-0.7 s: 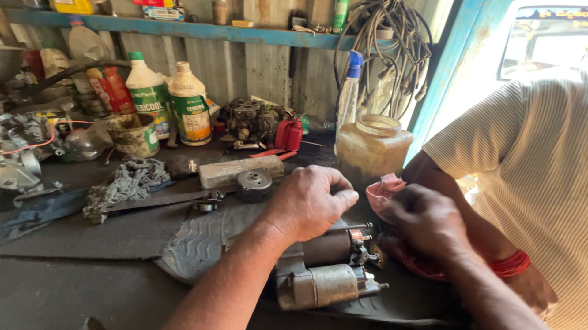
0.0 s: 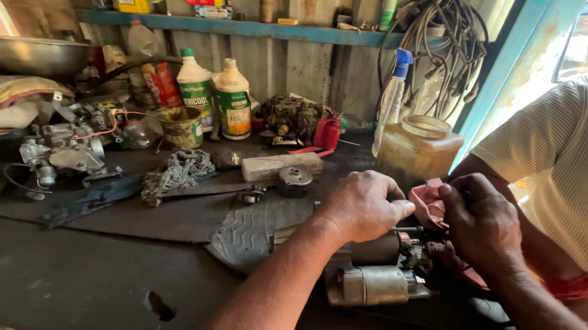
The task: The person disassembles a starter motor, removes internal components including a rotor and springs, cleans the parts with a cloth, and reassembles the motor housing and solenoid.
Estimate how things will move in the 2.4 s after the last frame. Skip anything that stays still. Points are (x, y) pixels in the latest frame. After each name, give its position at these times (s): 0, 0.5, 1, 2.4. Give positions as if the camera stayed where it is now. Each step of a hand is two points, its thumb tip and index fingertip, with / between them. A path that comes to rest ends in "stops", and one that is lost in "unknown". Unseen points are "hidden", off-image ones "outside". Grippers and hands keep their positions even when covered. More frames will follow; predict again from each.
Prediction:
pink cloth rag: (429, 204) (432, 192) hidden (434, 245)
left hand: (412, 208)/(400, 204) (415, 213)/(408, 205) (429, 199)/(392, 157) (416, 201)/(402, 199)
right hand: (443, 187)/(450, 191) (419, 204)/(419, 200) (421, 204)/(423, 210) (424, 229)/(415, 227)

